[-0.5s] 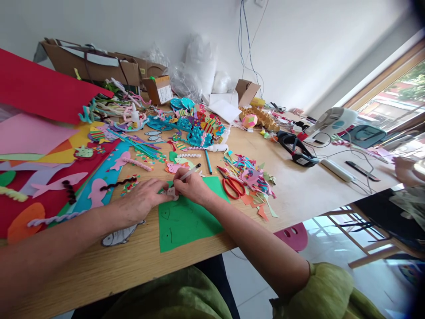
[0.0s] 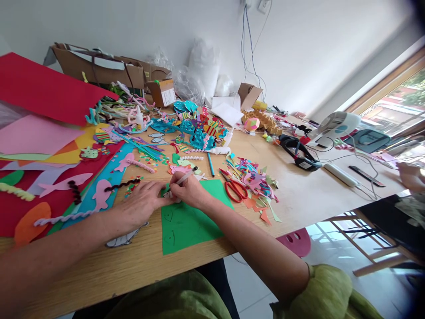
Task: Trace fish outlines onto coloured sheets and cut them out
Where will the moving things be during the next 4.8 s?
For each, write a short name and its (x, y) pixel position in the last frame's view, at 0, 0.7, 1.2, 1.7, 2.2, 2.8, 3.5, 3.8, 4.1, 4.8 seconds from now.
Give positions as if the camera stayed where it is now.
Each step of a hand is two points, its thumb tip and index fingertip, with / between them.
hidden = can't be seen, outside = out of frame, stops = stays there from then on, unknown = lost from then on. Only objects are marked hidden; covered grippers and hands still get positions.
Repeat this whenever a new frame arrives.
clear pen with black ends: (182, 179) (179, 181) (183, 179) (191, 191) (190, 192) (212, 190) (186, 192) stops
left hand: (162, 201)/(174, 202) (164, 204)/(173, 201) (169, 204)/(176, 195) (157, 202)/(175, 202) (160, 185)/(169, 196) (166, 192)/(170, 201) (161, 187)/(168, 194) (164, 189)/(174, 195) (161, 188)/(169, 196) (164, 190)/(170, 197)
right hand: (172, 189)/(172, 188) (169, 191)/(169, 191) (170, 189)/(170, 189) (177, 187)/(174, 187) (177, 187)/(174, 188) (188, 190)/(188, 190) (170, 195)/(169, 197) (169, 196)/(169, 197) (170, 197)/(168, 198) (173, 198)/(172, 199)

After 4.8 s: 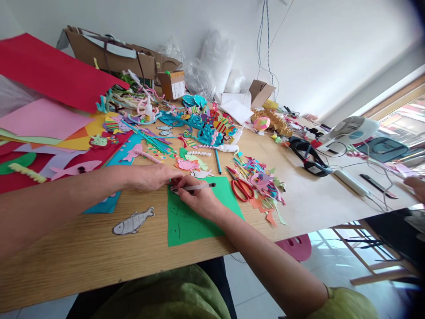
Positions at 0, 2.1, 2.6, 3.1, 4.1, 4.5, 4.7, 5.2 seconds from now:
clear pen with black ends: (194, 187) (211, 189) (209, 179) (221, 185) (223, 204) (224, 205) (225, 205) (234, 204)
small white fish template: (177, 189) (183, 190) (185, 190) (183, 190) hidden hidden hidden (153, 223)
left hand: (171, 183)/(176, 190) (172, 186)/(178, 198) (173, 189)/(180, 199) (169, 190)/(181, 195) (183, 182)/(186, 186) unknown
right hand: (180, 191)/(179, 192) (195, 195)/(195, 195) (197, 187)/(196, 187) (205, 184)/(203, 184) (210, 195)/(205, 193) (210, 196)/(205, 193) (210, 196)/(205, 193) (214, 191)/(208, 190)

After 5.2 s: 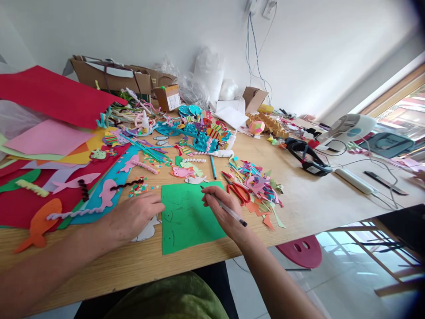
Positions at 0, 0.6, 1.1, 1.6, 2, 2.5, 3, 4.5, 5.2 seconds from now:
clear pen with black ends: (226, 208) (192, 199) (194, 202) (192, 203) (192, 203) (195, 204) stops
left hand: (153, 209)/(162, 218) (155, 211)/(170, 212) stops
right hand: (206, 197)/(201, 196) (179, 196)/(177, 197) (182, 197)/(177, 197) (180, 198)/(175, 198) (180, 199)/(175, 198) (183, 200)/(179, 201) (184, 204)/(180, 205) (182, 198)/(179, 199) (183, 200)/(181, 202)

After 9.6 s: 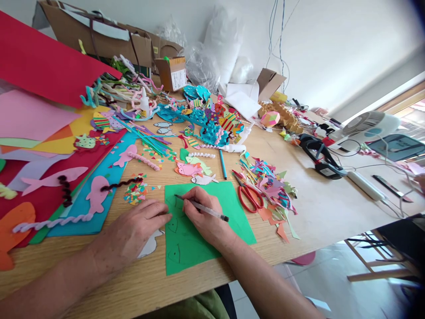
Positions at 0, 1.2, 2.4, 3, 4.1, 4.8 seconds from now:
right hand: (187, 203)/(183, 203) (191, 209)/(188, 211) (185, 208)/(180, 208) stops

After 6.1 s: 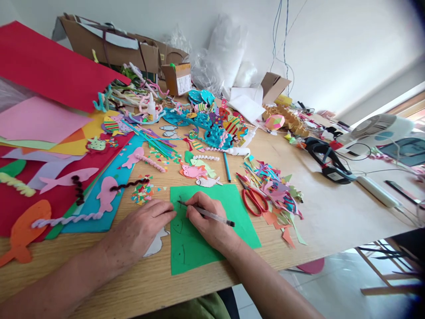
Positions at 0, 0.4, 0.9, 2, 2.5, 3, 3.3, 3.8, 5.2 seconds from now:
clear pen with black ends: (207, 213) (205, 213) (205, 213) (202, 213) (202, 214) (203, 214) (203, 214) (203, 214) (286, 283)
left hand: (159, 216)/(179, 216) (158, 216)/(179, 215) (159, 217)/(178, 216) (159, 217)/(177, 216) (156, 216)/(178, 216) (156, 216)/(177, 216) (156, 217)/(178, 217) (159, 217)/(179, 217) (150, 208)/(170, 202)
right hand: (190, 208)/(186, 209) (189, 209)/(185, 209) (190, 209)/(186, 209) (185, 209)/(180, 209) (185, 209)/(180, 209) (185, 209)/(180, 209) (186, 209)/(180, 209) (186, 209)/(181, 209) (257, 245)/(253, 240)

